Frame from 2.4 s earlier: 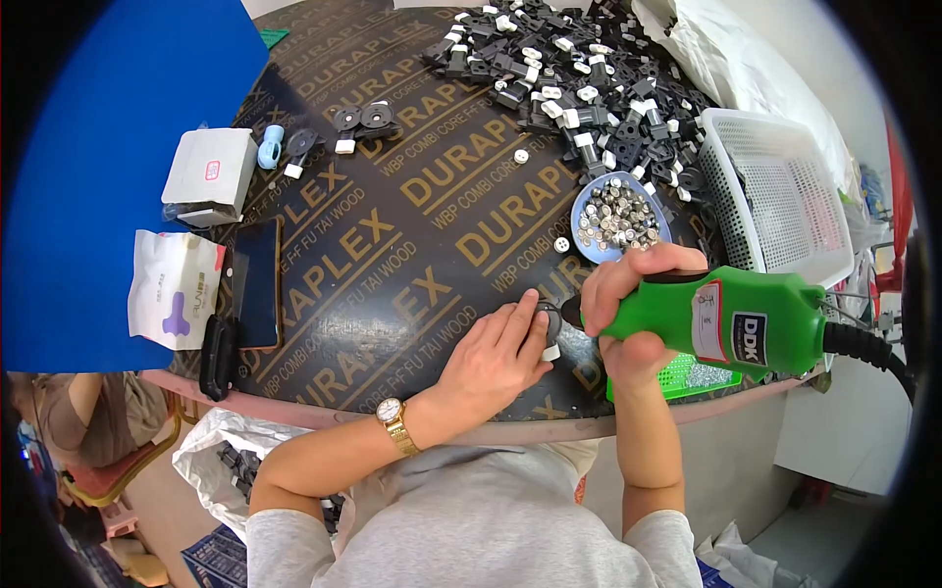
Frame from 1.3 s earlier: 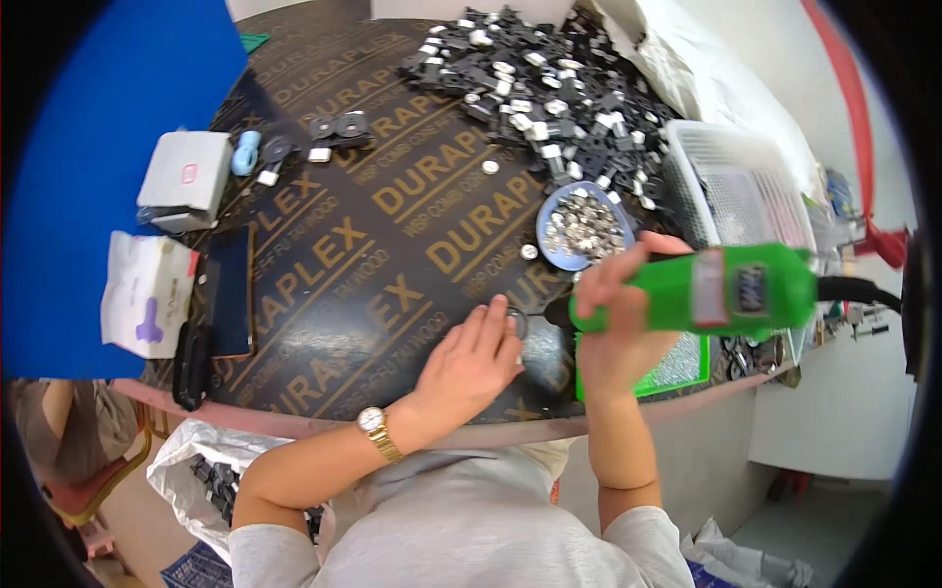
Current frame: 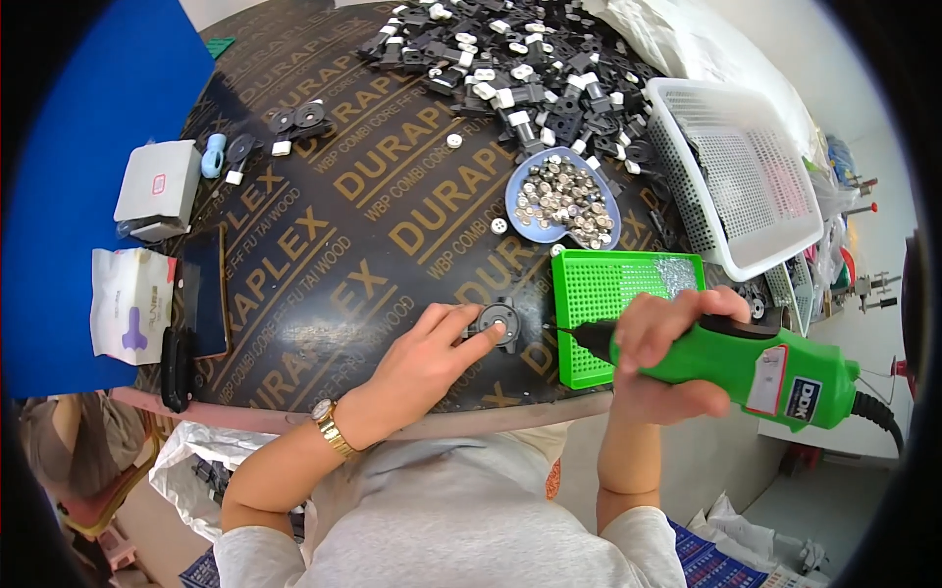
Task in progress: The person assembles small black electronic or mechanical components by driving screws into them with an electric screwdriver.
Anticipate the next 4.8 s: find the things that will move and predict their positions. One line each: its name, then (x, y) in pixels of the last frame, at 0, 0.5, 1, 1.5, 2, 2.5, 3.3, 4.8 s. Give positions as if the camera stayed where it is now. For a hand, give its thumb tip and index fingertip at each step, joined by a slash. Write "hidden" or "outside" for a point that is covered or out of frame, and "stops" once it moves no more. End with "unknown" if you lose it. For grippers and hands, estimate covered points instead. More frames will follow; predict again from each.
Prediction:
green electric screwdriver: (729, 362) (665, 339) (644, 273) (742, 339) (742, 355) (744, 361) (644, 371) (632, 264)
round black component with white tab: (497, 323) (497, 326) (500, 325) (501, 328) (502, 329) (505, 331) (507, 343) hidden
left hand: (459, 356)/(502, 330) (464, 361)/(501, 330) (464, 363)/(498, 327) (465, 367)/(501, 335) (467, 360)/(502, 334) (480, 364)/(503, 335) (493, 380)/(501, 353) (254, 509)/(236, 486)
right hand: (724, 435)/(710, 282) (614, 418)/(609, 265) (515, 293)/(561, 240) (722, 370)/(724, 270) (727, 375)/(736, 306) (729, 383)/(742, 298) (586, 464)/(584, 309) (572, 278)/(585, 209)

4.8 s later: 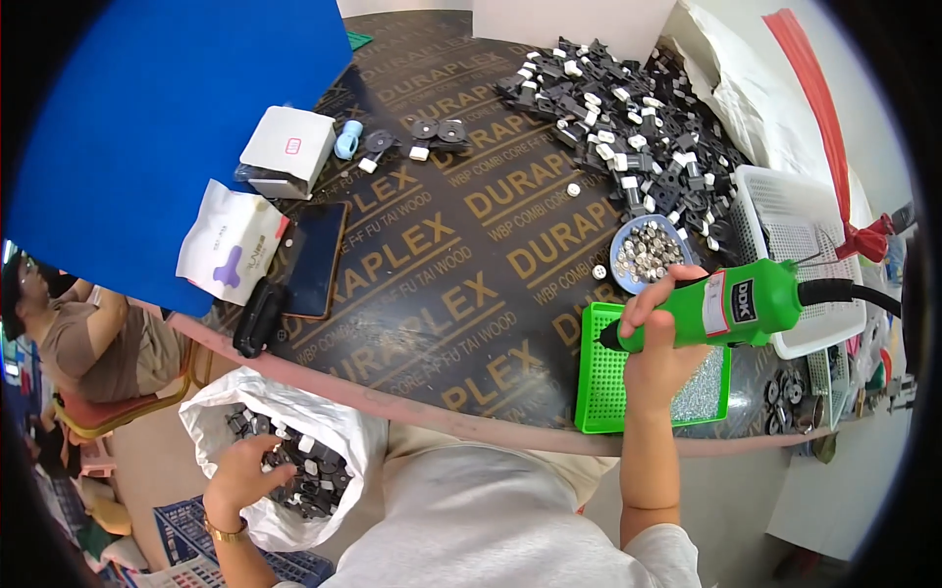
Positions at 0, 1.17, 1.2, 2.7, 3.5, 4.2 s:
green electric screwdriver: (706, 312) (748, 426) (748, 424) (646, 304) (745, 367) (741, 386)
round black component with white tab: (452, 132) (514, 320) (515, 321) (530, 355) stops
left hand: (288, 469)/(277, 444) (491, 348)/(513, 311) (490, 351)/(512, 313) (525, 380)/(537, 338) (526, 382)/(525, 338) (531, 382)/(521, 338)
right hand: (665, 312)/(677, 265) (717, 449)/(746, 370) (717, 448)/(745, 369) (543, 331)/(579, 267) (728, 402)/(724, 317) (716, 408)/(727, 338)

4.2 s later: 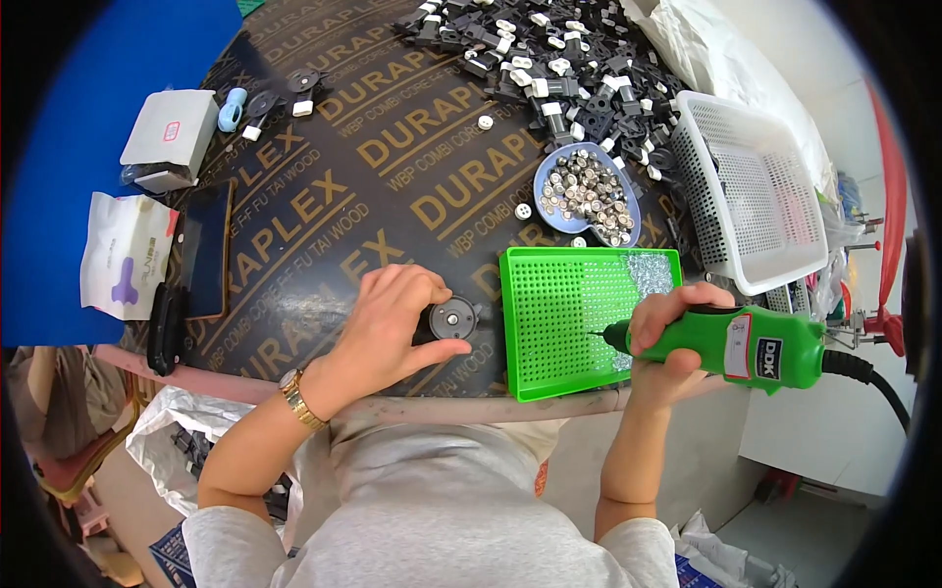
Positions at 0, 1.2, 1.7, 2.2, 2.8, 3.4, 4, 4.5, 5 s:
green electric screwdriver: (718, 343) (607, 335) (667, 385) (681, 411) (655, 403) (578, 326) (630, 413) (733, 354) (713, 336)
left hand: (463, 351)/(442, 302) (466, 351)/(449, 307) (459, 351)/(452, 335) (457, 361)/(442, 349) (464, 358)/(463, 295) (459, 350)/(459, 295) (454, 357)/(431, 317) (233, 475)/(210, 439) (290, 354)/(277, 307)
right hand: (692, 374)/(693, 284) (480, 373)/(538, 245) (674, 501)/(651, 282) (698, 529)/(701, 327) (649, 512)/(628, 307) (411, 358)/(483, 263) (530, 453)/(604, 286) (717, 387)/(720, 292) (685, 371)/(698, 284)

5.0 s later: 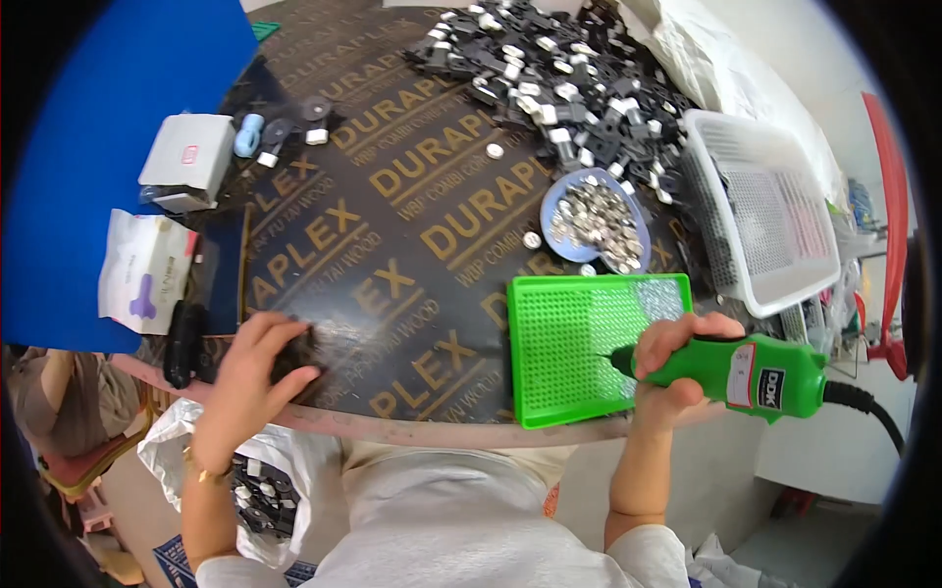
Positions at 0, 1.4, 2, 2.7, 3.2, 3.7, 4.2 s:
green electric screwdriver: (721, 369) (641, 381) (646, 374) (618, 303) (710, 406) (733, 374) (742, 380)
round black component with white tab: (315, 109) (467, 375) (467, 375) (468, 374) (473, 373) (482, 368) (489, 325)
left hand: (311, 371)/(301, 325) (460, 413)/(474, 368) (463, 411)/(478, 366) (472, 412)/(481, 369) (482, 411)/(487, 367) (477, 411)/(490, 366) (472, 372)/(496, 325)
right hand: (690, 404)/(709, 317) (560, 448)/(567, 284) (562, 441)/(575, 281) (481, 309)/(529, 274) (670, 457)/(695, 322) (725, 404)/(725, 316) (717, 397)/(732, 293)

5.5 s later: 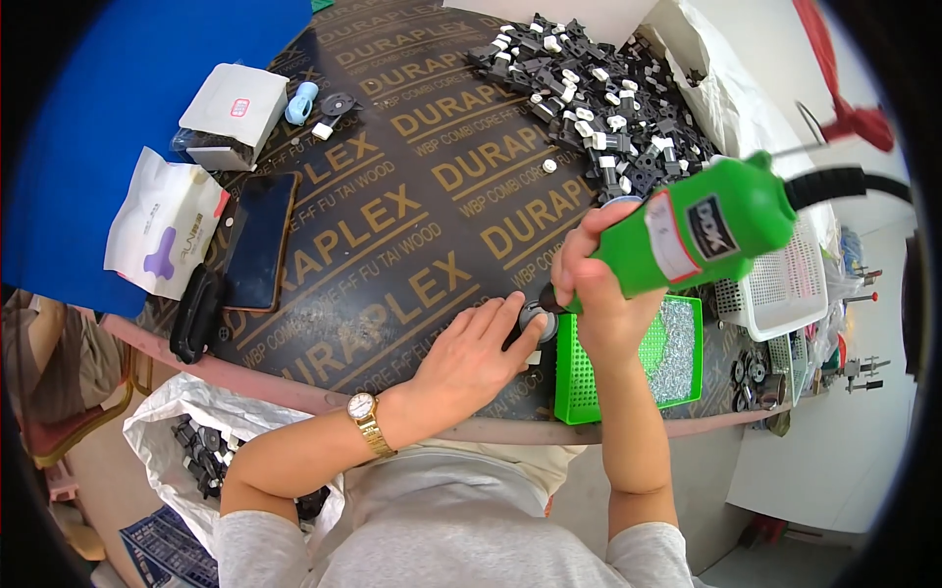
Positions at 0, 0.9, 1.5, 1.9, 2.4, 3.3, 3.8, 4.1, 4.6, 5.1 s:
green electric screwdriver: (671, 240) (755, 366) (749, 360) (756, 363) (705, 358) (751, 343) (748, 359) (747, 360) (762, 373) (690, 356)
round black component with white tab: (537, 323) (487, 338) (483, 344) (484, 343) (500, 352) (488, 352) (487, 351) (486, 351) (485, 351) (494, 351)
left hand: (517, 363)/(540, 320) (475, 374)/(490, 342) (478, 373)/(477, 348) (488, 370)/(490, 325) (499, 379)/(503, 329) (495, 381)/(495, 328) unknown
right hand: (581, 256)/(599, 220) (742, 376)/(738, 316) (734, 364)/(731, 314) (744, 366)/(741, 305) (686, 402)/(661, 285) (743, 347)/(739, 292) (738, 376)/(734, 310) (736, 376)/(733, 314) (763, 394)/(759, 307) (659, 420)/(631, 278)

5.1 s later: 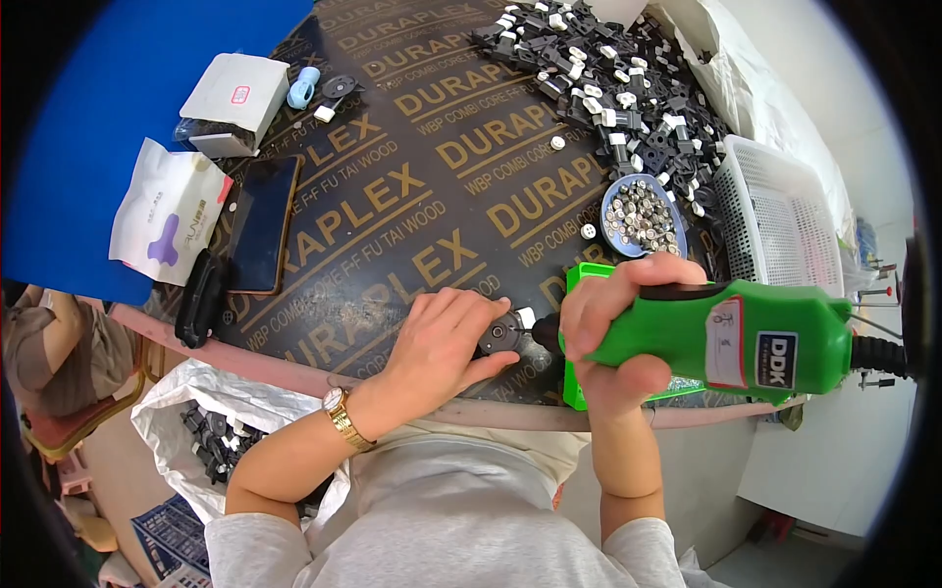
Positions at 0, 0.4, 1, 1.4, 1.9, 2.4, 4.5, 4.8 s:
green electric screwdriver: (704, 337) (695, 341) (672, 307) (655, 269) (780, 334) (769, 326) (736, 331) (734, 344)
round black component with white tab: (500, 332) (501, 332) (503, 331) (502, 337) (366, 368) hidden hidden hidden
round black component with white tab: (339, 88) (339, 88) (339, 88) (339, 88) (339, 88) (339, 88) (534, 333) (534, 333)
left hand: (509, 361)/(508, 309) (508, 360)/(508, 308) (507, 359)/(507, 309) (510, 359)/(504, 313) (380, 402)/(358, 373) (260, 437)/(241, 422) (513, 361)/(531, 331) (513, 360)/(531, 333)
right hand: (668, 407)/(639, 251) (645, 406)/(628, 251) (526, 319)/(579, 253) (511, 271)/(564, 238) (794, 357)/(768, 280) (768, 351)/(752, 280) (738, 392)/(689, 254) (733, 402)/(696, 271)

